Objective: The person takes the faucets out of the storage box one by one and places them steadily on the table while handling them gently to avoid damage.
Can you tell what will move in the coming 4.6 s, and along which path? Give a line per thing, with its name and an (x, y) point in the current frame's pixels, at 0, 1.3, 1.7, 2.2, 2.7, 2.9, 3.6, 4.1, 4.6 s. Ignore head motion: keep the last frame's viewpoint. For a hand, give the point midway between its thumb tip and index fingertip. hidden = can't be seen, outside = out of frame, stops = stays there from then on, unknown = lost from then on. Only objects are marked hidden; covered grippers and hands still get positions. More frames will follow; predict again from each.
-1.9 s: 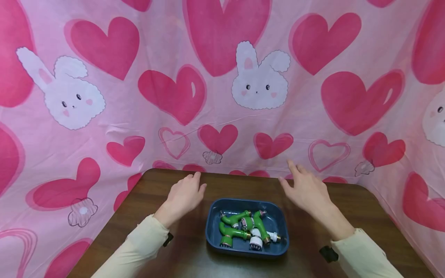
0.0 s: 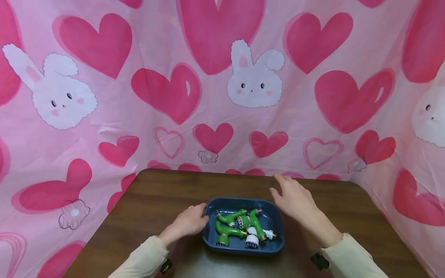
dark blue storage box: (244, 226) (244, 226) (241, 225) (238, 225) (235, 224) (233, 224) (230, 224) (229, 225) (226, 225)
left hand: (210, 215) (211, 214) (207, 214) (205, 213) (202, 213) (200, 213) (197, 214) stops

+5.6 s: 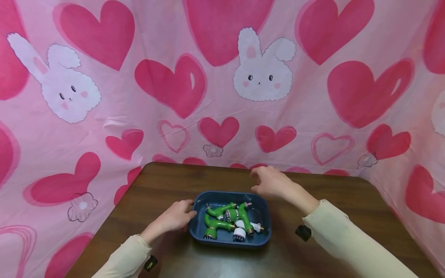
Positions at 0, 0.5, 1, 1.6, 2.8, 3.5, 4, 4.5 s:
right hand: (251, 187) (243, 199) (240, 206) (238, 214) (238, 217) stops

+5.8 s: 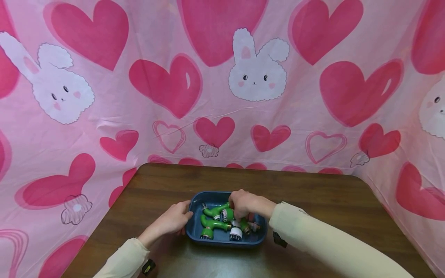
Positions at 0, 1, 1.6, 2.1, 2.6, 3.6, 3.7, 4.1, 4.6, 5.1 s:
green faucet with silver trim: (237, 214) (237, 213) (239, 210) (241, 208) (242, 205) (247, 200) (248, 199) (252, 197) (257, 194) (260, 195)
right hand: (234, 218) (233, 218) (235, 213) (237, 210) (237, 206) (244, 199) (245, 199) (249, 196) (252, 195) (256, 195)

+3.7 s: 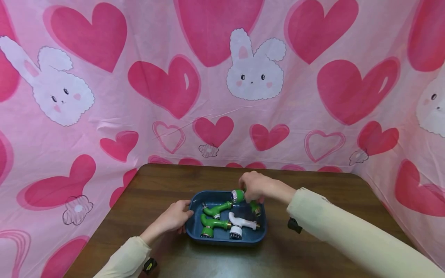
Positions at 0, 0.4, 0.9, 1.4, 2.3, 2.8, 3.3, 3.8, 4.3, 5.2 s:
green faucet with silver trim: (248, 198) (252, 196) (256, 193) (259, 193) (265, 193) (269, 192) (273, 192) (277, 191) (281, 193) (285, 197)
right hand: (244, 198) (249, 195) (252, 193) (255, 193) (260, 194) (264, 194) (268, 194) (274, 193) (278, 194) (283, 199)

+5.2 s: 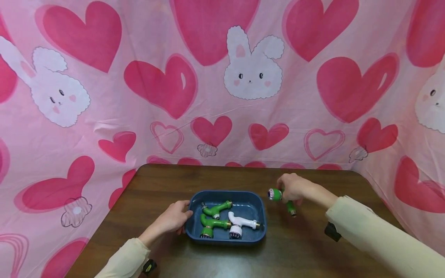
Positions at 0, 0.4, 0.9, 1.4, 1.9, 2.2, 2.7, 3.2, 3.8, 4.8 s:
green faucet with silver trim: (284, 197) (286, 199) (287, 201) (286, 201) (287, 202) (287, 203) (287, 205) (288, 207) stops
right hand: (282, 199) (284, 201) (285, 202) (284, 202) (285, 203) (285, 204) (286, 206) (286, 208) stops

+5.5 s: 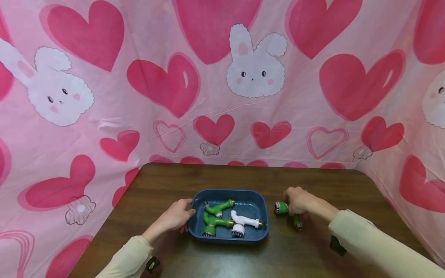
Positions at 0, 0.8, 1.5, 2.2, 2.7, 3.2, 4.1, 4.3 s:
right hand: (289, 211) (289, 211) (288, 211) (288, 208) (288, 206) (290, 203) (289, 187) (288, 186)

